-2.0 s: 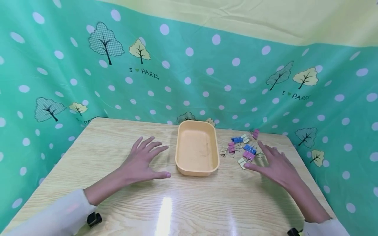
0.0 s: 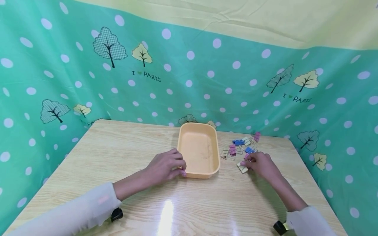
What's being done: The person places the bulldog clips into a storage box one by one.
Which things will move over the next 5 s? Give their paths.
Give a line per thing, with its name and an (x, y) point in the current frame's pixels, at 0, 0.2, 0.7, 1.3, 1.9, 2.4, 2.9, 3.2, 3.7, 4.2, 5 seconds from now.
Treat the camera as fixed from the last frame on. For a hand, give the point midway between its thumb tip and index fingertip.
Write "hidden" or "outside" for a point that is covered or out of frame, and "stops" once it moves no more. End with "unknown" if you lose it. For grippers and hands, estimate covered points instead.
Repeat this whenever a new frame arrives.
pale yellow binder clip: (243, 168) (244, 166) (240, 156) (228, 151) (212, 151) (205, 160) (199, 167) stops
right hand: (242, 166) (243, 163) (239, 153) (227, 147) (209, 148) (201, 157) (200, 163) (203, 162) (207, 159) (216, 157) (225, 152)

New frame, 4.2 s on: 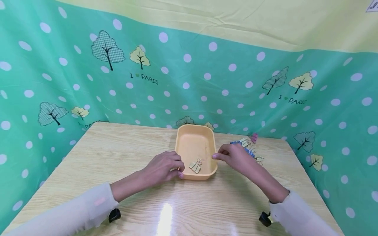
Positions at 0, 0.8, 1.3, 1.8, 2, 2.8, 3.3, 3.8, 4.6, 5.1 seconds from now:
pale yellow binder clip: (222, 156) (222, 156) (222, 156) (220, 159) (221, 161) (222, 162) (223, 154) (221, 147) (210, 146) (206, 152)
right hand: (213, 158) (223, 154) (224, 153) (220, 156) (219, 156) (219, 156) (221, 149) (219, 142) (207, 142) (201, 147)

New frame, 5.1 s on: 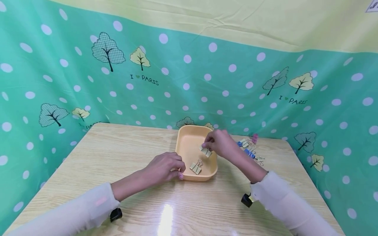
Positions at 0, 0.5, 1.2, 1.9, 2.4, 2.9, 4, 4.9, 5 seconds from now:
right hand: (201, 147) (199, 153) (205, 152) (216, 151) (222, 151) (231, 149) (231, 149) (226, 150) (225, 150)

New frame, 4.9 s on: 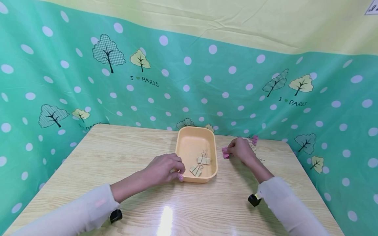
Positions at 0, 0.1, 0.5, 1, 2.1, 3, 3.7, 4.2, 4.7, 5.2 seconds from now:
pink binder clip: (226, 153) (225, 153) (225, 153) (228, 149) (215, 148) (205, 155) (203, 171) stops
right hand: (226, 151) (225, 151) (227, 151) (228, 147) (214, 146) (203, 153) (203, 154) (212, 152) (225, 150) (239, 151)

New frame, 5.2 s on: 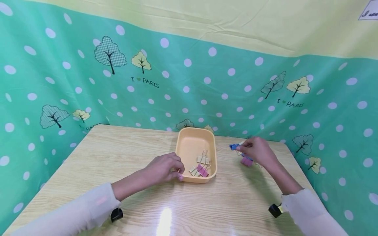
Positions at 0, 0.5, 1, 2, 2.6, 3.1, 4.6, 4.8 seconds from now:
pink binder clip: (247, 162) (247, 162) (247, 162) (241, 163) (238, 165) (237, 165) (235, 159) (236, 158)
right hand: (238, 151) (249, 153) (246, 156) (240, 159) (238, 160) (238, 161) (235, 157) (236, 155)

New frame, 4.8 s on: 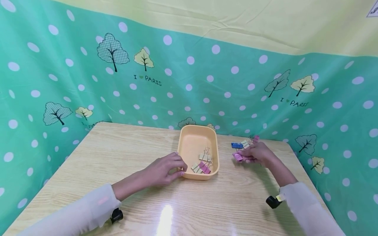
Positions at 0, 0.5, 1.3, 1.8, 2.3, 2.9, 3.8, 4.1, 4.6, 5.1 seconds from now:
pink binder clip: (238, 157) (241, 156) (239, 155) (225, 150) (211, 152) (199, 154) (187, 164) stops
right hand: (238, 154) (243, 154) (240, 152) (225, 147) (210, 148) (196, 151) (190, 156) (197, 154) (219, 151) (242, 151)

